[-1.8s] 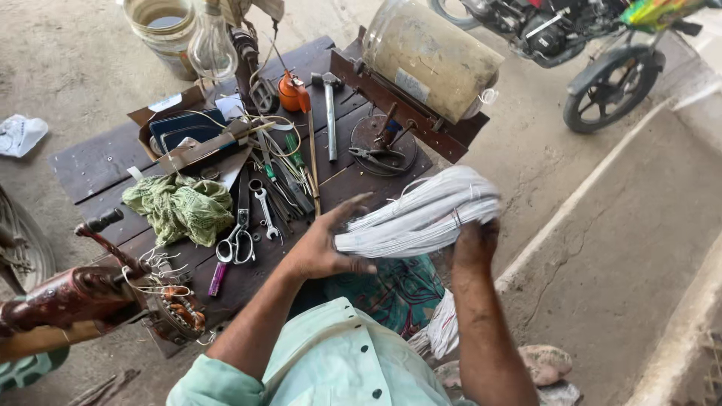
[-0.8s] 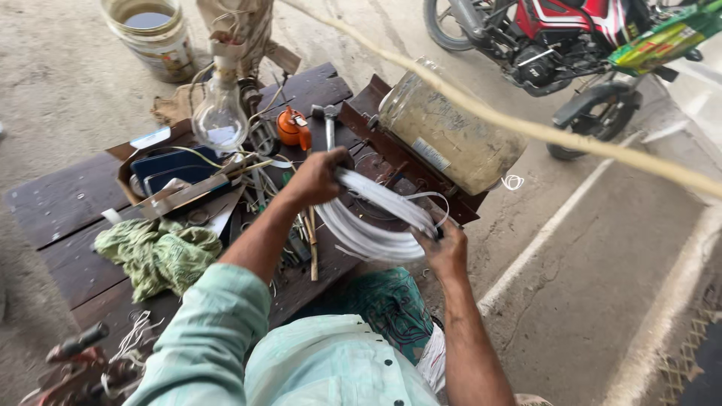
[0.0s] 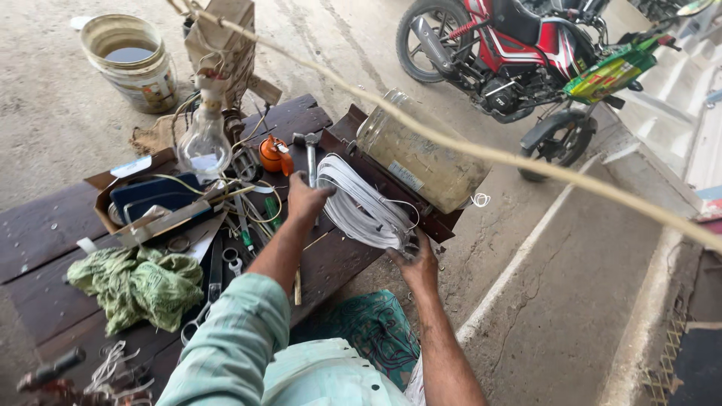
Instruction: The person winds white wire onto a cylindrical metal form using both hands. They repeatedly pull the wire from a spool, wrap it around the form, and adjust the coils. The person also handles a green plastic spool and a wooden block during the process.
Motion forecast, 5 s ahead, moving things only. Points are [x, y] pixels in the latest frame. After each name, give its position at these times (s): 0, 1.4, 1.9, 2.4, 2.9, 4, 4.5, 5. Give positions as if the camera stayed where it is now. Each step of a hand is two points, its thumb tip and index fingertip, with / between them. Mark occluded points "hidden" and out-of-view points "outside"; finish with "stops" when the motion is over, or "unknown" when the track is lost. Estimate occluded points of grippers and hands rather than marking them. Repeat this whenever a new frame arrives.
left hand: [336, 186]/[301, 168] outside outside outside outside outside outside outside
right hand: [382, 245]/[415, 218] outside outside/[216, 398] [226, 338]/[233, 326] [200, 332]/[188, 316] outside outside [204, 274]/[209, 264]

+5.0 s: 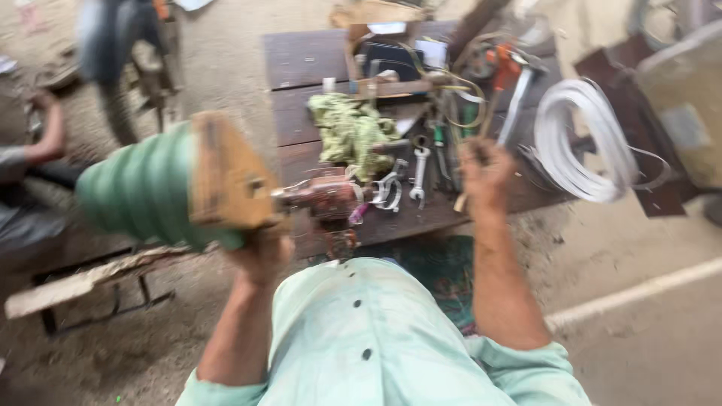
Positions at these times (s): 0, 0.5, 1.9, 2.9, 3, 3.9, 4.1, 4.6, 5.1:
green stepped plastic spool: [144, 186] [162, 180] [219, 142] [211, 129] [224, 138] [124, 191] [124, 194] [119, 188] [133, 182]
wooden block with holes: [231, 178] [231, 161] [270, 107] [258, 92] [274, 102] [202, 186] [190, 189] [202, 189] [224, 175]
silver combination wrench: [420, 171] [420, 171] [420, 171] [420, 171] [420, 171] [420, 171] [420, 171] [421, 165] [468, 161]
left hand: [242, 211]/[253, 204] [262, 202]/[234, 181] [236, 169]/[257, 139] [259, 169]/[241, 124] [290, 175]/[266, 145] [244, 228]/[210, 195] [223, 225]/[191, 202] [246, 214]/[192, 173] [259, 213]/[233, 188]
right hand: [458, 142]/[461, 135] [402, 176]/[400, 158] [303, 124]/[290, 109] [298, 158]/[276, 116] [316, 189]/[289, 156] [396, 202]/[380, 183] [436, 157]/[439, 165] [413, 178]/[434, 173] [465, 157]/[471, 160]

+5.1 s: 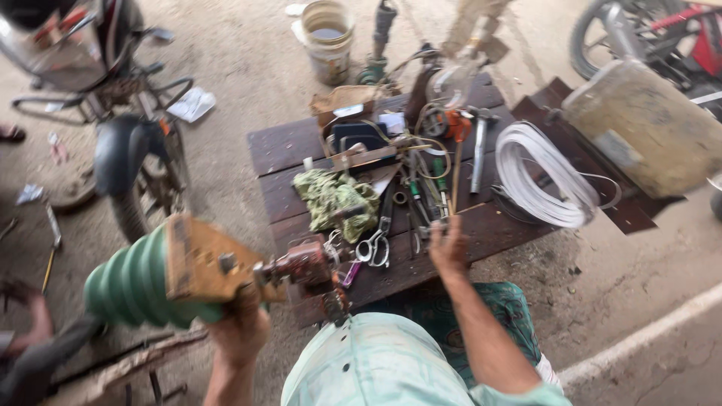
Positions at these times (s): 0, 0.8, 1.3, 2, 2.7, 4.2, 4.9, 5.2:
green stepped plastic spool: [135, 282] [187, 265] [198, 261] [205, 253] [196, 256] [201, 241] [206, 242] [207, 242]
wooden block with holes: [214, 263] [251, 229] [262, 226] [269, 216] [260, 217] [259, 202] [264, 204] [265, 203]
silver combination wrench: [443, 211] [242, 324] [215, 338] [175, 347] [117, 361] [242, 145] [144, 327] [105, 360]
left hand: [247, 292]/[223, 273] [271, 272]/[258, 254] [277, 272]/[267, 255] [280, 267]/[270, 254] [267, 262]/[261, 248] [240, 268]/[235, 250] stops
right hand: [433, 210]/[440, 211] [291, 332]/[297, 345] [252, 357]/[255, 323] [247, 162]/[241, 163] [238, 317]/[232, 311] [222, 113]/[210, 116] [253, 255]/[211, 256] [213, 298]/[181, 300]

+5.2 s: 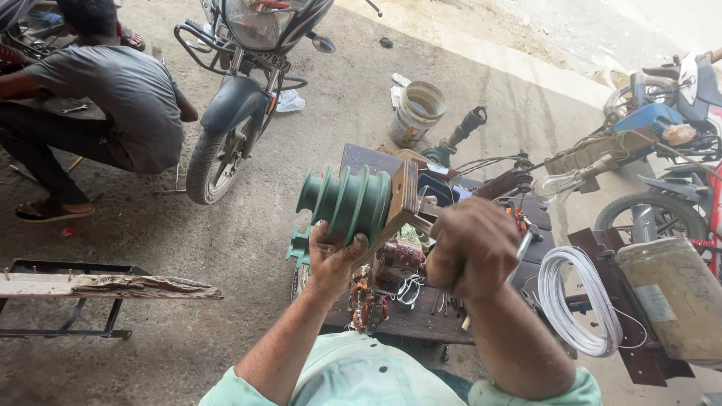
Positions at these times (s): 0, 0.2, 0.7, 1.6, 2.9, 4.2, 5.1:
green stepped plastic spool: [346, 204] [348, 205] [351, 204] [275, 198] hidden hidden hidden
wooden block with holes: [402, 201] [404, 201] [410, 201] [329, 215] hidden hidden hidden
silver combination wrench: [424, 224] [425, 215] [444, 185] [462, 297] [440, 281] stops
left hand: [363, 238]/[362, 223] [365, 240]/[365, 224] [368, 243]/[364, 223] [293, 289]/[295, 277] [483, 365]/[481, 356] [469, 303]/[467, 297] [504, 366]/[500, 356]
right hand: [446, 232]/[443, 220] [449, 213]/[449, 195] [475, 96]/[465, 86] [469, 298]/[480, 302] outside outside unknown

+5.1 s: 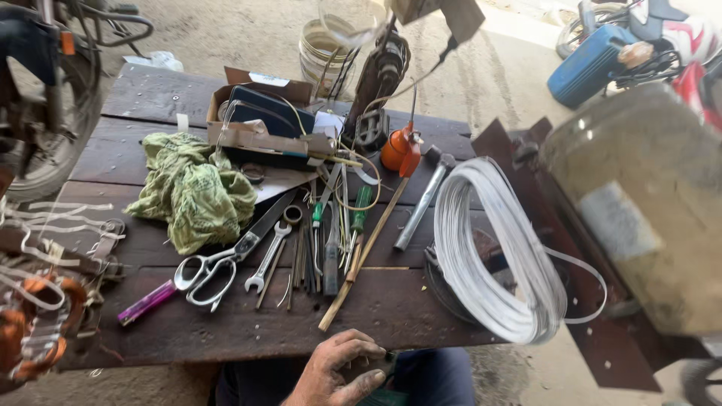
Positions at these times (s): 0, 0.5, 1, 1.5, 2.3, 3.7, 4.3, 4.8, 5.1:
beige cylindrical metal motor housing: [693, 228] [706, 233] [700, 241] outside [701, 240] [682, 223] [695, 252] stops
left hand: [378, 378]/[378, 359] outside/[406, 394] [562, 359]/[551, 304] [658, 303]/[698, 238] [660, 291]/[711, 259] [429, 263]/[426, 238] [471, 259]/[470, 246] [507, 260]/[499, 258] [502, 261]/[504, 252]

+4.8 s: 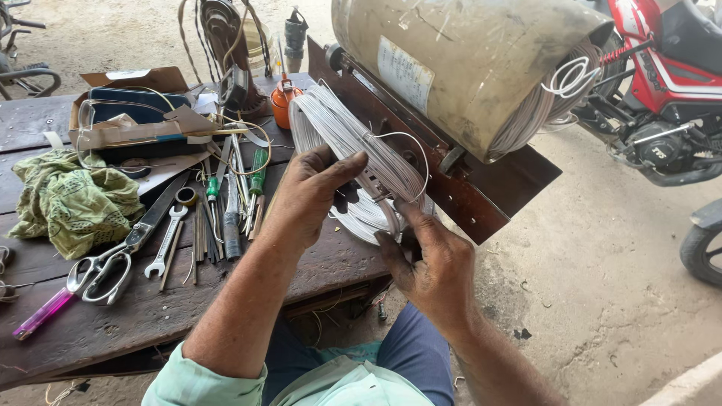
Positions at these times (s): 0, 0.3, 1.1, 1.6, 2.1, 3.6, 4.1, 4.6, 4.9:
large bundle of white wire coils: [359, 158] [359, 158] [352, 167] [356, 167] [352, 171] [349, 187] [345, 175] [353, 166] [353, 166]
small white wire coil: [378, 194] [372, 199] [373, 161] [367, 155] [365, 150] [302, 179] [205, 212] [318, 276] [378, 329]
left hand: [359, 160]/[363, 165] [349, 161]/[359, 155] [352, 161]/[353, 162] [355, 159]/[349, 162] [360, 156]/[367, 159] [297, 135]/[302, 146] [199, 190]/[216, 183] [299, 294]/[306, 287] [337, 351]/[333, 299]
right hand: [381, 238]/[397, 208] [382, 245]/[396, 227] [404, 224]/[415, 201] [412, 227]/[425, 205] [419, 219]/[434, 194] [327, 139]/[321, 131] [313, 140]/[313, 123] [363, 275]/[360, 254] [421, 334]/[418, 310]

